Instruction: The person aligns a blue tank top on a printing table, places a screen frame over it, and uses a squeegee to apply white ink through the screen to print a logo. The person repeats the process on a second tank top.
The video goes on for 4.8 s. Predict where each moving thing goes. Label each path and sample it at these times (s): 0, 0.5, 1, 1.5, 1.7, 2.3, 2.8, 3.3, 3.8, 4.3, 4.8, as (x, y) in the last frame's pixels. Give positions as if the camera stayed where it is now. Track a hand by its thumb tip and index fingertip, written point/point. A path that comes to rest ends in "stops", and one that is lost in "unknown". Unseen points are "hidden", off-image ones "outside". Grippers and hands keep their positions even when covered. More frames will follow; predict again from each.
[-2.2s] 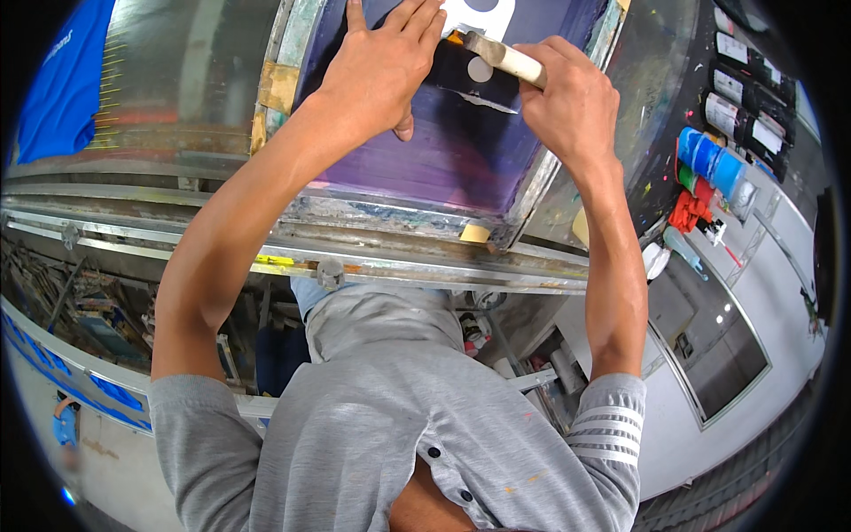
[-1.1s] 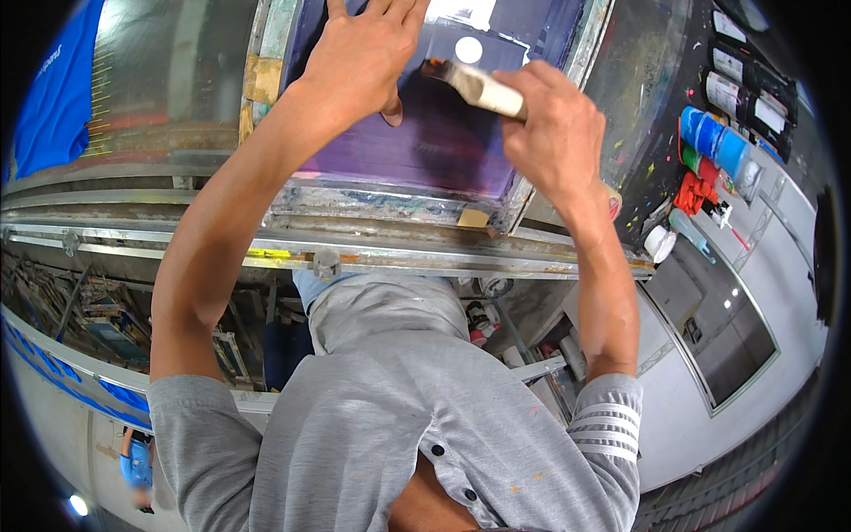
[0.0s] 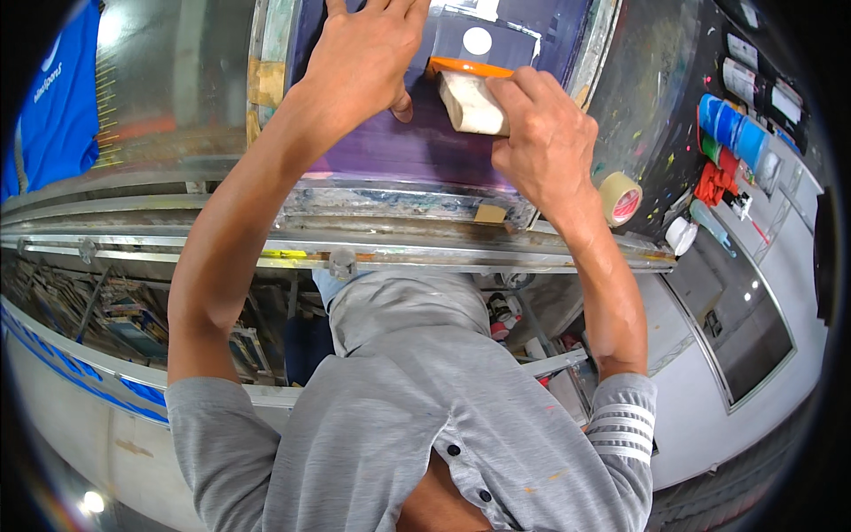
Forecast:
wooden squeegee with orange blade: (473, 98) (584, 103) (585, 122) (576, 114) (597, 122) (262, 139) (255, 102) (271, 121) (266, 130) (248, 155) (238, 171)
metal screen frame with purple mesh: (432, 82) (432, 82) (432, 82) (418, 41) (414, 42) (113, 127) (111, 127) (121, 118) (110, 132) (115, 139) (108, 144)
left hand: (398, 89)/outside (389, 99)/outside (399, 77)/outside (276, 79)/(247, 38) (232, 82)/(205, 36) (63, 293)/(41, 283) (69, 314)/(49, 307) (62, 295)/(43, 284) (62, 310)/(41, 299) (65, 307)/(46, 299) (54, 301)/(36, 293)
right hand: (515, 118)/(506, 98) (590, 130)/(592, 99) (602, 143)/(600, 109) (595, 137)/(590, 106) (605, 142)/(599, 111) (288, 167)/(274, 106) (291, 134)/(259, 61) (289, 169)/(274, 77) (281, 175)/(278, 75) (269, 195)/(254, 98) (253, 202)/(243, 111)

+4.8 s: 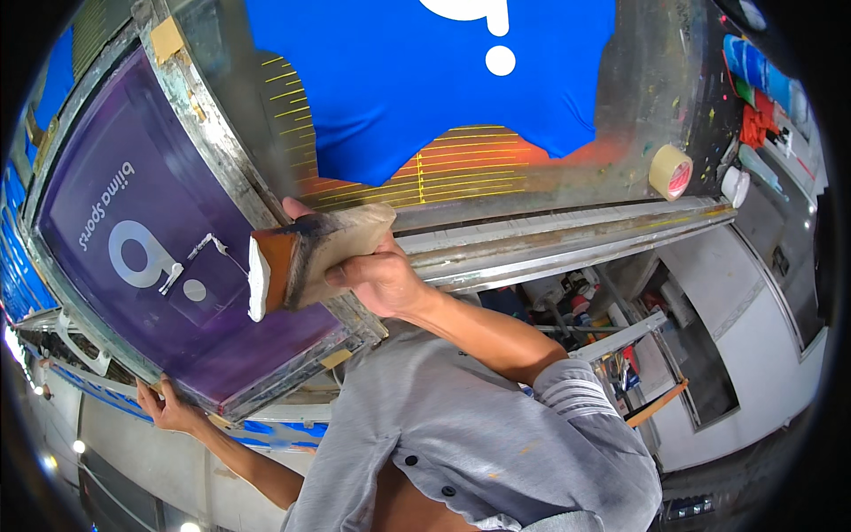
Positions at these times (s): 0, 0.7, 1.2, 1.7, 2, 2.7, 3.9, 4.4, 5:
wooden squeegee with orange blade: (316, 258) (312, 259) (341, 218) (342, 199) (392, 192) (700, 237) (701, 227) stops
metal screen frame with purple mesh: (179, 246) (181, 247) (181, 276) (181, 278) (179, 268) (159, 292) (160, 292) (162, 281) (164, 284)
left hand: (159, 377)/(139, 374) (160, 371)/(140, 368) (167, 366)/(148, 358) (162, 357)/(150, 349) (156, 342)/(156, 338) (128, 358)/(142, 367) (126, 358)/(136, 361) stops
right hand: (338, 281)/(302, 205) (336, 277)/(308, 212) (363, 232)/(341, 179) (364, 219)/(346, 168) (431, 215)/(406, 160) (709, 239)/(706, 238) (706, 238)/(706, 228) stops

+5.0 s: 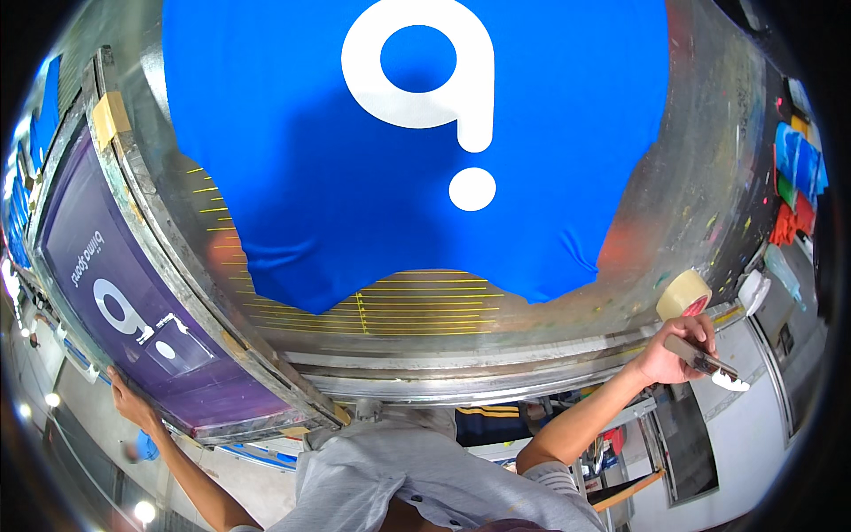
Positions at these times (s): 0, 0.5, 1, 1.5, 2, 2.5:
wooden squeegee with orange blade: (703, 362) (704, 363) (682, 347) (681, 331) (667, 319) (680, 358)
metal screen frame with purple mesh: (149, 306) (145, 313) (164, 279) (119, 275) (134, 237) (265, 193)
left hand: (108, 368)/(114, 367) (108, 366)/(118, 369) (118, 355)/(130, 353) (97, 367)/(116, 359) (80, 354)/(98, 332) (133, 298)/(137, 279)
right hand: (702, 377)/(712, 363) (705, 377)/(712, 364) (682, 354)/(685, 319) (686, 360)/(685, 322) (672, 337)/(669, 320) (667, 375)/(663, 362)

